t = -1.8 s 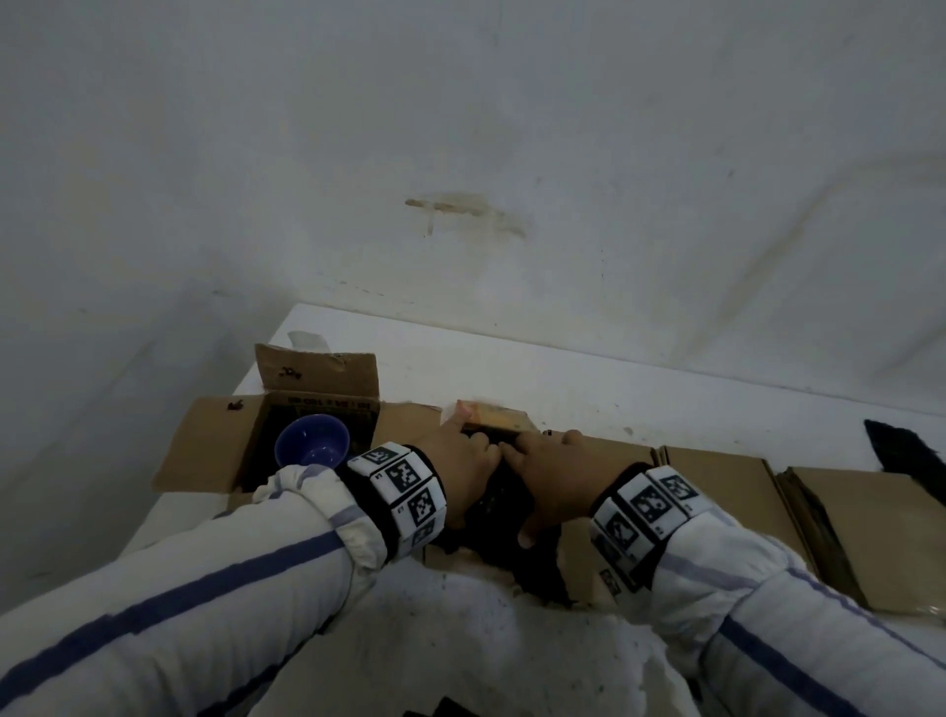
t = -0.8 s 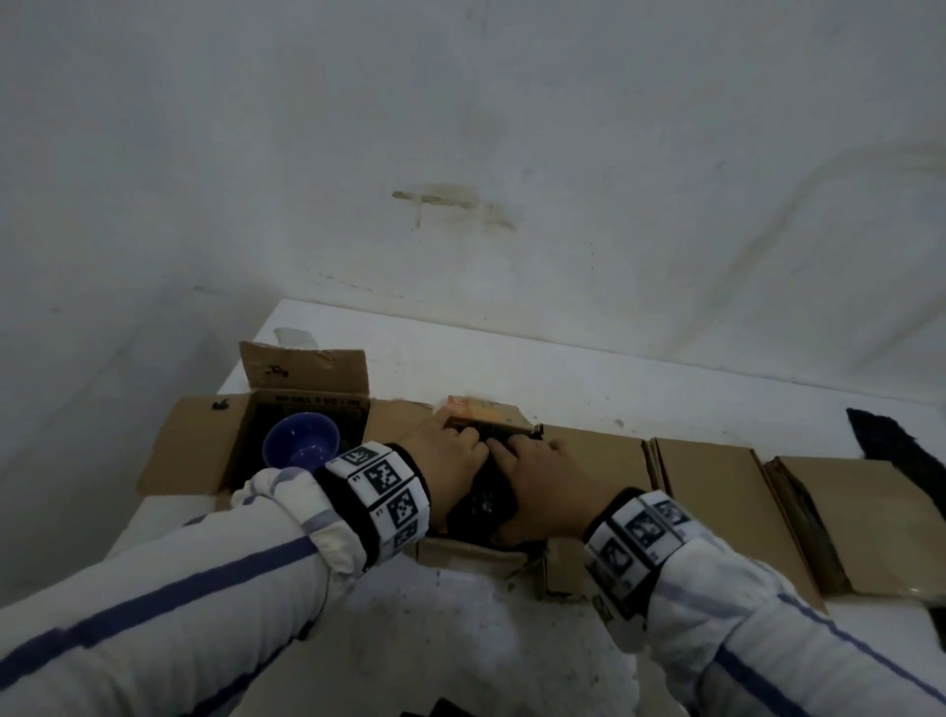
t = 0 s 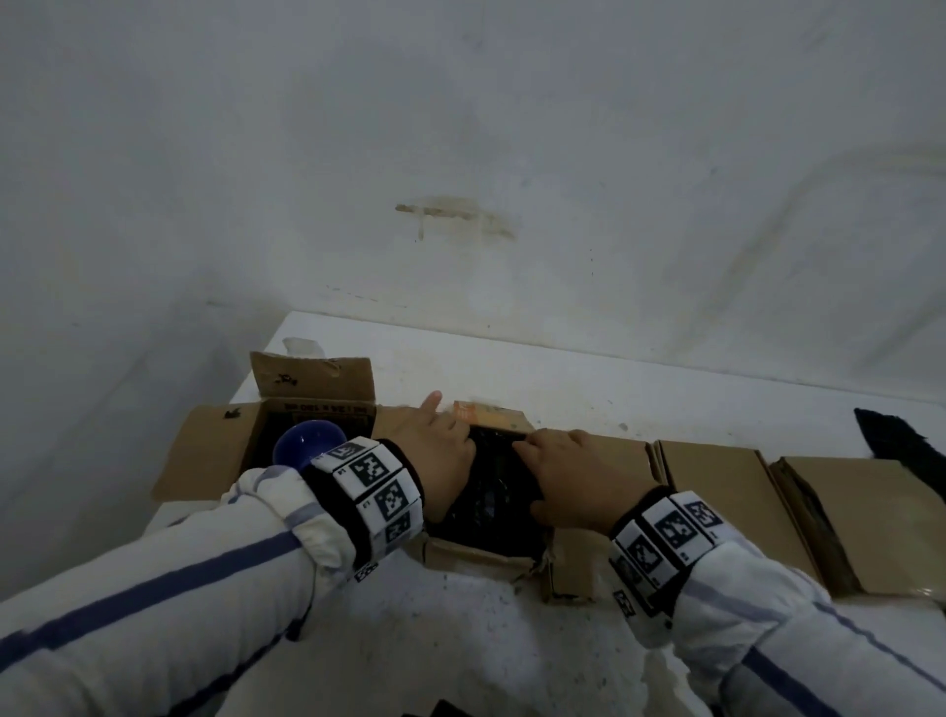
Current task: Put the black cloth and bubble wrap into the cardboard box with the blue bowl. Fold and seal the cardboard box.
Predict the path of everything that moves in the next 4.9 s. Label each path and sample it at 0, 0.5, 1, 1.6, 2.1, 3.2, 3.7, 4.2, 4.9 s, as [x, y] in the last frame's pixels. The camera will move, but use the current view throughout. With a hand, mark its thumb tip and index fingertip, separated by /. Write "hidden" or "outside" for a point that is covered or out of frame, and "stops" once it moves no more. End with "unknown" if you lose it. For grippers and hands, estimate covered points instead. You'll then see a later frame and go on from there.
small cardboard box with orange-lined lid: [486, 498] [486, 498] [486, 498] [486, 498] [486, 498] [493, 477] [496, 519] [505, 520] [508, 529]
crumpled black bubble wrap: [489, 495] [486, 497] [484, 499] [497, 521] [504, 503] [487, 497] [487, 497] [487, 497] hidden
left hand: [448, 497]/[462, 441] [452, 497]/[461, 448] [451, 524]/[462, 450] [479, 537]/[494, 456] [480, 543]/[492, 470] [463, 393]/[461, 387] [446, 437]/[459, 438] [452, 506]/[446, 487] [486, 565]/[497, 539]
right hand: [528, 504]/[512, 439] [510, 516]/[490, 434] [499, 513]/[488, 437] [481, 492]/[491, 456] [522, 472]/[520, 463] [539, 402]/[543, 404] [551, 455]/[536, 454] [548, 486]/[531, 471] [535, 504]/[530, 489]

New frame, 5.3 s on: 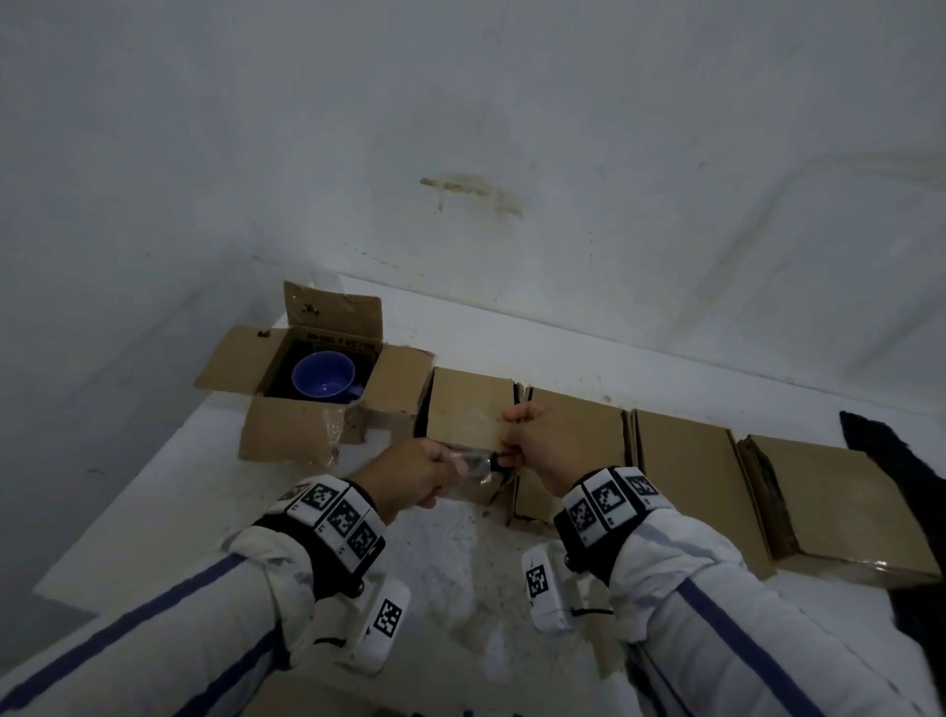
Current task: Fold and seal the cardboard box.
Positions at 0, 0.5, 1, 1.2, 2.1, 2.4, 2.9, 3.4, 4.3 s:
small cardboard box with orange-lined lid: [469, 430] [466, 431] [467, 433] [463, 434] [461, 433] [464, 433] [473, 428] [479, 408] [479, 412]
left hand: [469, 468]/[467, 477] [444, 479]/[428, 498] [448, 481]/[444, 489] [442, 481]/[435, 490] [439, 497]/[426, 504] [442, 491]/[428, 498] [468, 409]/[468, 412] [474, 411]/[481, 416] [453, 475]/[474, 454]
right hand: [505, 436]/[502, 419] [504, 447]/[509, 439] [494, 456]/[494, 420] [490, 452]/[486, 435] [490, 457]/[474, 448] [489, 454]/[498, 466] [488, 431]/[494, 380] [488, 416]/[487, 415] [480, 467]/[480, 468]

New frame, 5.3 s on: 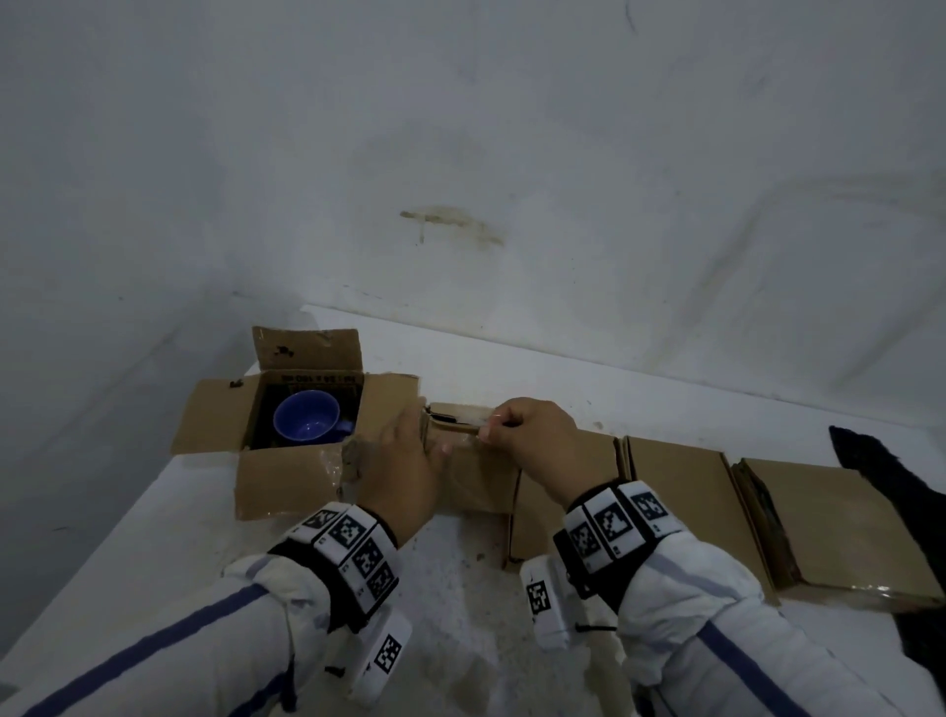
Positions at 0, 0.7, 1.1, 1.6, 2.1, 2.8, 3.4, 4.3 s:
left hand: [452, 438]/[430, 398] [452, 497]/[452, 383] [448, 487]/[467, 386] [444, 482]/[459, 386] [444, 468]/[453, 388] [444, 486]/[454, 398] [446, 498]/[461, 416] [443, 480]/[458, 450]
right hand: [479, 429]/[487, 438] [492, 408]/[497, 410] [496, 393]/[498, 400] [487, 428]/[481, 426] [486, 406]/[484, 399] [470, 413]/[502, 387] [471, 457]/[486, 412] [469, 475]/[483, 450]

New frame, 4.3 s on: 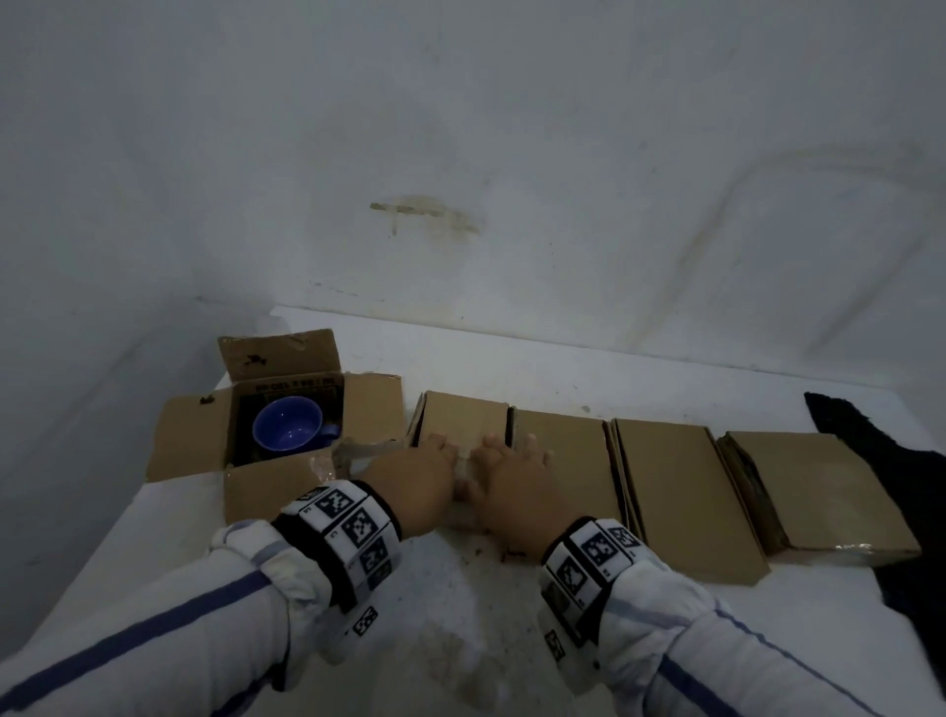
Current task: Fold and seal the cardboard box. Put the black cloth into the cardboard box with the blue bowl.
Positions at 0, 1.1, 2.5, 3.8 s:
small cardboard box with orange-lined lid: [461, 441] [405, 437] stops
small black bubble wrap piece: hidden outside [609, 401] [309, 444]
left hand: [439, 483]/[452, 450] [881, 506]/[872, 478] [572, 381]/[566, 371] [266, 437]/[259, 403]
right hand: [466, 475]/[477, 447] outside/[944, 519] [603, 415]/[574, 357] [328, 445]/[304, 446]

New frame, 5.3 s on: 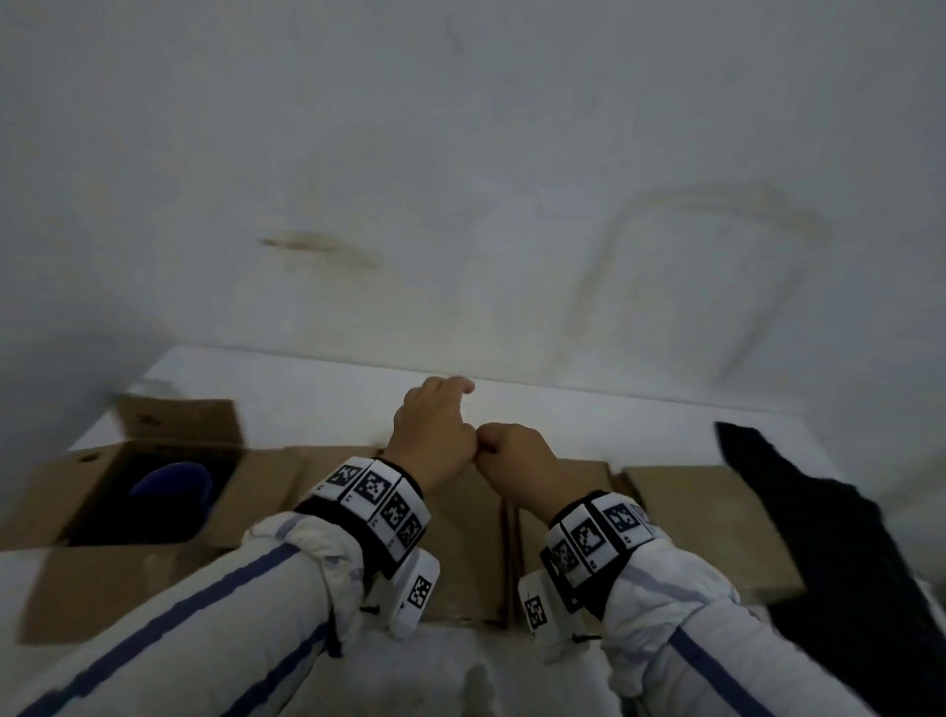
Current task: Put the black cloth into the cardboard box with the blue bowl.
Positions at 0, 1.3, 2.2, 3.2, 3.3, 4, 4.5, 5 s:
small black bubble wrap piece: hidden [810, 519] [518, 430] [195, 495] [195, 495] [208, 492] hidden hidden
left hand: [462, 425]/[469, 379] [787, 502]/[780, 476] [517, 404]/[506, 404] [150, 506]/[161, 505] [150, 509]/[162, 505] [159, 507]/[165, 508] [253, 421]/[263, 427] [616, 456]/[621, 460]
right hand: [483, 451]/[471, 464] [828, 525]/[816, 518] [511, 397]/[512, 383] [205, 459]/[209, 461] [207, 470]/[220, 470] [239, 499]/[245, 487] [282, 432]/[262, 427] [650, 454]/[627, 448]

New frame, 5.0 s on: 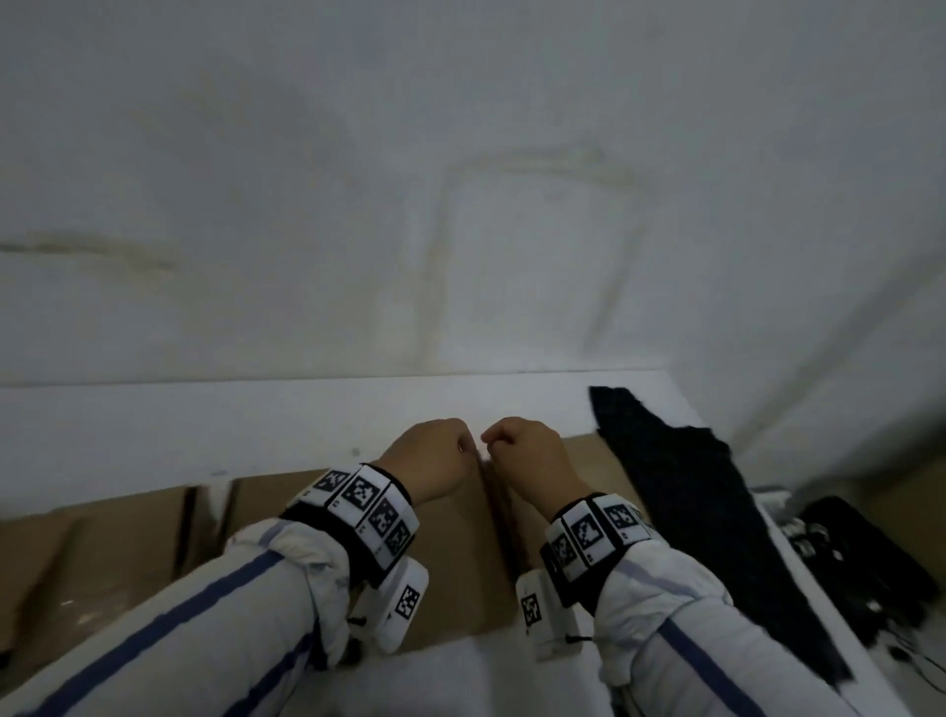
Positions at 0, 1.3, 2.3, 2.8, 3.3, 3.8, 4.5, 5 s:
black bubble wrap sheet: [680, 488] [680, 488] [672, 478] [580, 440] [216, 466] outside outside outside
left hand: [464, 449]/[472, 451] [617, 480]/[621, 473] [611, 494]/[606, 474] [568, 407]/[549, 436] [131, 435]/[151, 450] outside outside outside
right hand: [499, 440]/[479, 437] [663, 511]/[658, 516] [677, 504]/[668, 514] [562, 456]/[559, 462] [269, 445]/[286, 449] outside outside outside

